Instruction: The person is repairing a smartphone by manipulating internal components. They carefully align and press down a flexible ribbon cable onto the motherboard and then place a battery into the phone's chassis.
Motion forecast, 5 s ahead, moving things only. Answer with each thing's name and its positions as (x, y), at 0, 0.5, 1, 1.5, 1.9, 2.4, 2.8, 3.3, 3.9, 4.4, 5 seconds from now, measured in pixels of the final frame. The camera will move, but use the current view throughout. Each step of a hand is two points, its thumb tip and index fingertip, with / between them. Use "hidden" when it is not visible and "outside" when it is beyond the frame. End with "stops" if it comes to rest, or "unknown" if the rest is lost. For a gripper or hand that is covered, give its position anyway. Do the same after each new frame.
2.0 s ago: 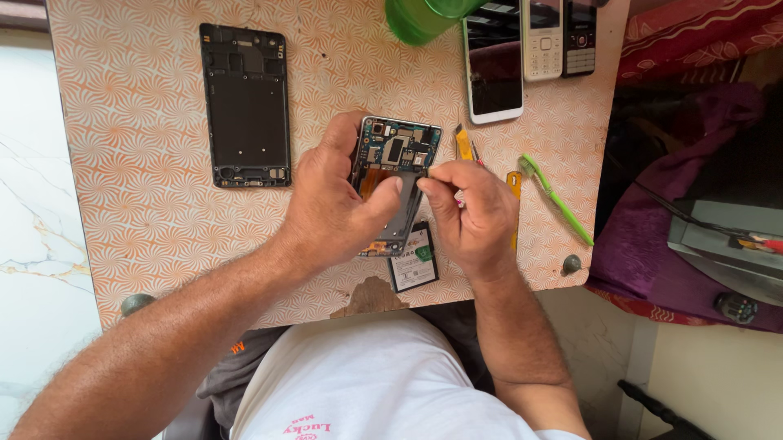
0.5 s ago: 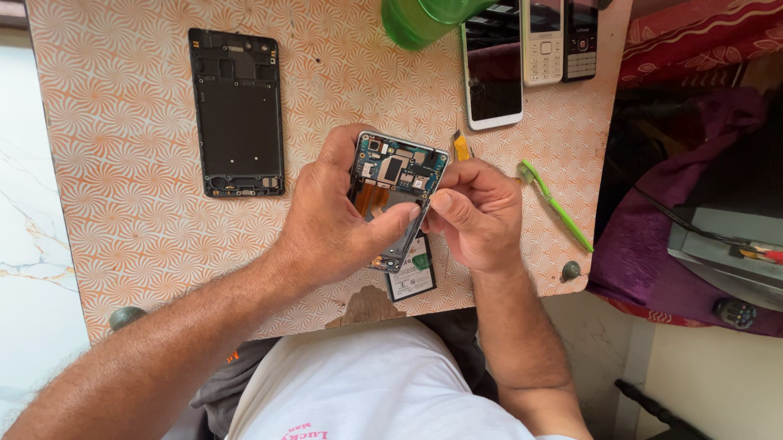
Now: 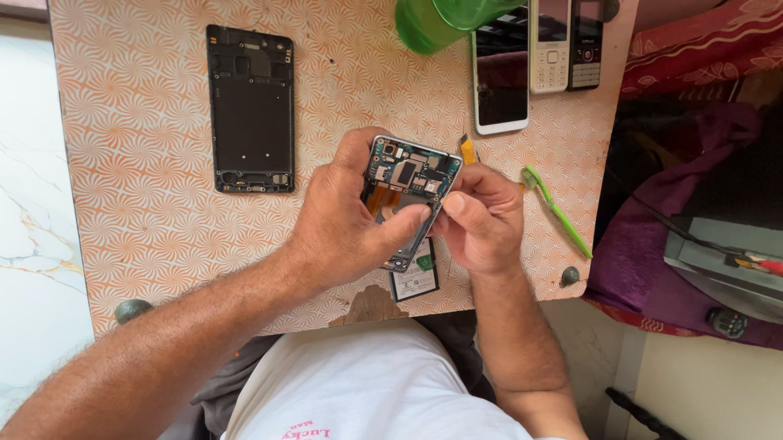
opened smartphone with exposed motherboard: (404, 202) (394, 191) (392, 192) (394, 193) (395, 193) (392, 192) (385, 202) (383, 203) (386, 202) stops
left hand: (419, 210)/(388, 144) (405, 184)/(370, 135) (403, 185)/(372, 136) (404, 187)/(372, 138) (405, 187)/(373, 138) (409, 189)/(372, 142) (405, 188)/(368, 139) (404, 189)/(367, 142) (400, 193)/(369, 137) (400, 193)/(370, 138) (404, 199)/(376, 140)
right hand: (457, 197)/(445, 184) (424, 196)/(441, 172) (422, 197)/(439, 174) (420, 199)/(437, 178) (429, 199)/(438, 183) (427, 199)/(435, 184) (423, 200)/(431, 188) (424, 203)/(437, 183) (425, 202)/(442, 181) (424, 207)/(444, 187) (437, 212)/(445, 186)

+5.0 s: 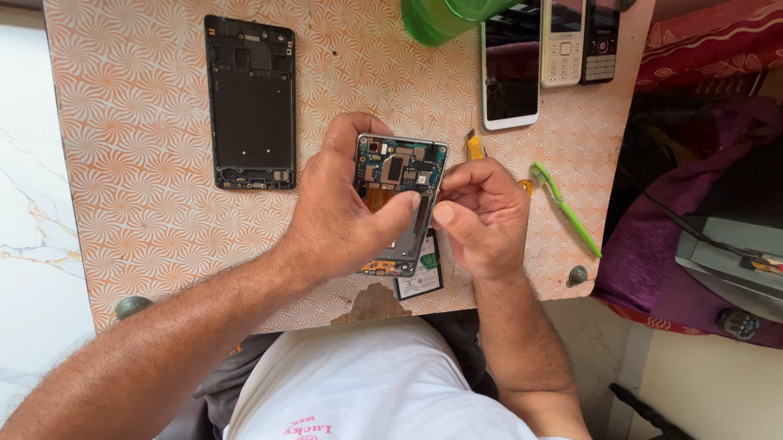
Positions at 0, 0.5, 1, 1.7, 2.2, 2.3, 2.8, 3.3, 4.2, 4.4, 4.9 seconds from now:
right hand: (443, 210)/(452, 184) (423, 203)/(442, 180) (441, 192)/(441, 178) (423, 190)/(436, 185) (422, 188)/(436, 185) (422, 187)/(434, 185) (421, 190)/(434, 186) (422, 186)/(434, 186) (419, 195)/(444, 189) (420, 199)/(447, 191) (430, 207)/(457, 196)

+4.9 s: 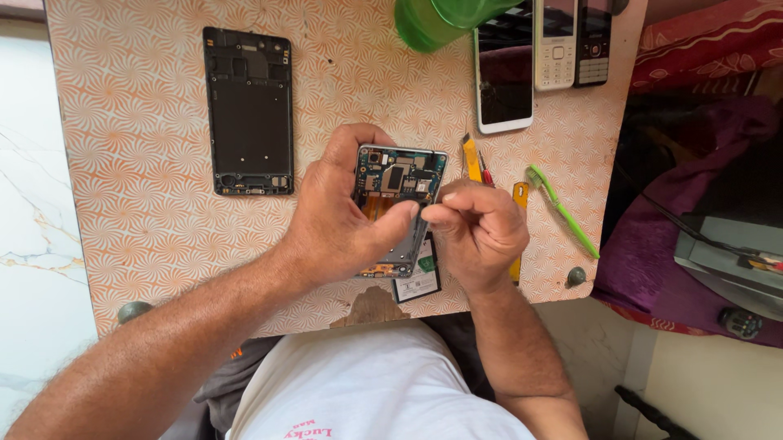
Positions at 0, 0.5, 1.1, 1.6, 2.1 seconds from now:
right hand: (427, 214)/(454, 203) (439, 226)/(463, 208) (446, 225)/(462, 204) (446, 214)/(460, 200) (444, 210)/(458, 201)

